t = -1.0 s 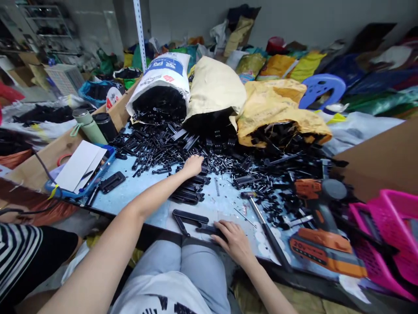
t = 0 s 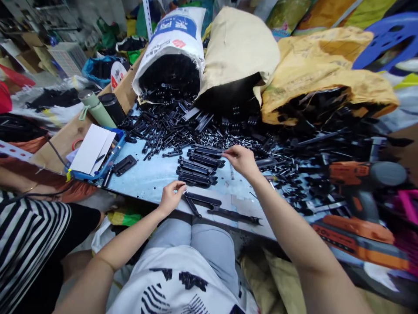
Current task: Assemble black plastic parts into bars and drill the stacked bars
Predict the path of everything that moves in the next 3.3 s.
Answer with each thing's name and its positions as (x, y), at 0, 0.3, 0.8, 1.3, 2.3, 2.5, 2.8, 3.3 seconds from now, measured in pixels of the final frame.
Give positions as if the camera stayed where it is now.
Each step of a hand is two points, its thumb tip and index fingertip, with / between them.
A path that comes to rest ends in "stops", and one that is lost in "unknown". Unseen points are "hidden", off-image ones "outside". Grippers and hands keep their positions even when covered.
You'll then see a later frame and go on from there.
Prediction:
hinged black plastic channel: (201, 200) (201, 200) (203, 202) (202, 202) (203, 205) (198, 207) (200, 275) (204, 226)
long black plastic strip: (235, 215) (235, 215) (230, 218) (229, 215) (227, 213) (223, 221) (228, 300) (210, 232)
small black-headed screw: (221, 154) (224, 196) hidden hidden hidden hidden hidden hidden
left hand: (185, 186)/(185, 185) (187, 192)/(188, 190) (193, 201)/(196, 195) (216, 219)/(215, 199) (208, 213)/(203, 200) (203, 203)/(191, 202) (195, 265)/(193, 257) (207, 249)/(210, 212)
right hand: (223, 153)/(225, 154) (226, 197)/(230, 198) (223, 202)/(222, 208) (223, 201)/(223, 207) (223, 215)/(235, 216) (221, 223)/(232, 225) (243, 303)/(231, 287) (206, 187)/(209, 169)

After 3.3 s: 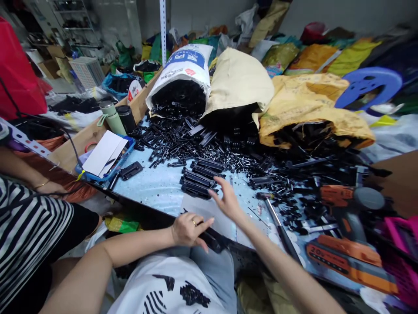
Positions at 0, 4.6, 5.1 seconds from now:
orange and grey cordless drill: (351, 231) hidden (233, 142)
hinged black plastic channel: (204, 234) (200, 205) (200, 205)
left hand: (208, 254)/(212, 219) (233, 190)/(219, 170) (230, 192)/(217, 169)

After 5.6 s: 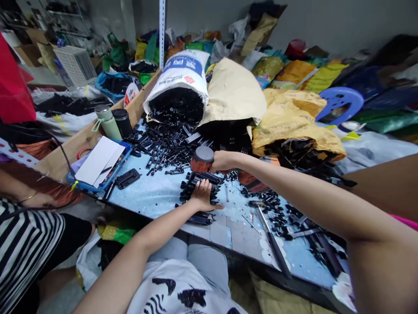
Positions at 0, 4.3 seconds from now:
orange and grey cordless drill: (227, 167) (266, 175)
right hand: (213, 174)/(214, 173) (247, 181)/(250, 180)

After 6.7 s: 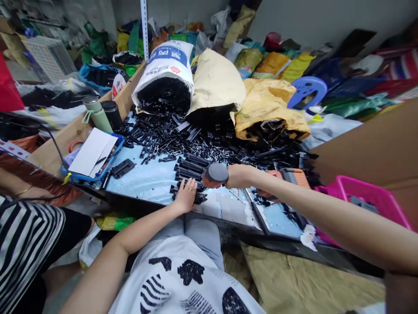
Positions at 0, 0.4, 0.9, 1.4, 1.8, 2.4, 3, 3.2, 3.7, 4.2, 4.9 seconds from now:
orange and grey cordless drill: (248, 180) (247, 192) (267, 193) (283, 193) (295, 194) stops
stack of assembled black bars: (190, 179) (190, 179) (190, 179) (190, 179) (191, 179) (189, 182) (195, 190) (192, 192) (113, 240) hidden hidden
left hand: (202, 206)/(199, 183) (197, 203)/(196, 184) (206, 201)/(205, 197) (207, 200)/(205, 200) (202, 196)/(200, 186) (192, 198)/(193, 202) (193, 191)/(188, 186) (188, 195)/(188, 192) (105, 247)/(111, 244) unknown
right hand: (231, 187)/(231, 185) (232, 202)/(228, 200) unknown

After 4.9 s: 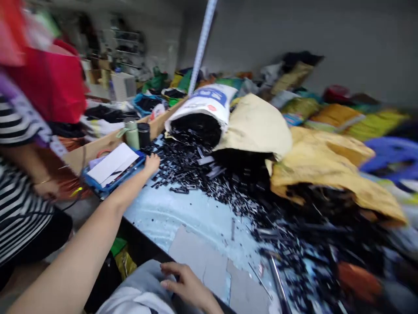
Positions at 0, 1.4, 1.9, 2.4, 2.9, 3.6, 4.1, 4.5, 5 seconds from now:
black plastic channel: hidden (213, 248) (214, 263) (213, 248) (195, 247) (199, 243) (198, 242) (195, 241) (193, 246)
short black plastic link: hidden (181, 219) (202, 243) (204, 242) (182, 234) hidden hidden hidden (184, 253)
long black plastic strip: hidden hidden hidden hidden hidden hidden (325, 208) (290, 217) (240, 228)
left hand: (161, 160)/(162, 160) (183, 224)/(187, 214) (205, 248)/(208, 234) (202, 241)/(208, 229) (186, 234)/(184, 219) (194, 242)/(202, 241) (194, 241)/(202, 236) (194, 246)/(203, 241) (198, 225)/(198, 211)
right hand: (164, 280)/(160, 263) (216, 257)/(218, 243) (215, 246)/(211, 229) (204, 247)/(209, 227) (227, 227)/(231, 218) (310, 223)/(307, 221) (316, 222)/(309, 220) unknown

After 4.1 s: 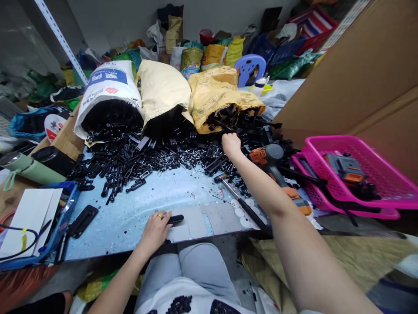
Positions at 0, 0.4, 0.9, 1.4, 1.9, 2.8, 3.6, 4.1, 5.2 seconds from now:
black plastic channel: (170, 220) (167, 222) (164, 228) (165, 226) (161, 228) (174, 222) stops
long black plastic strip: (226, 128) (211, 149) (184, 186) (193, 237) (189, 232) (195, 223) stops
small black-headed screw: hidden hidden hidden hidden hidden hidden hidden (150, 194) (145, 216)
left hand: (168, 222)/(172, 212) (171, 226)/(175, 215) (157, 210)/(154, 197) (176, 224)/(178, 214) (181, 236)/(176, 222) (86, 184)/(102, 174) (154, 184)/(158, 186) (149, 205)/(149, 197) (146, 212)/(146, 214)

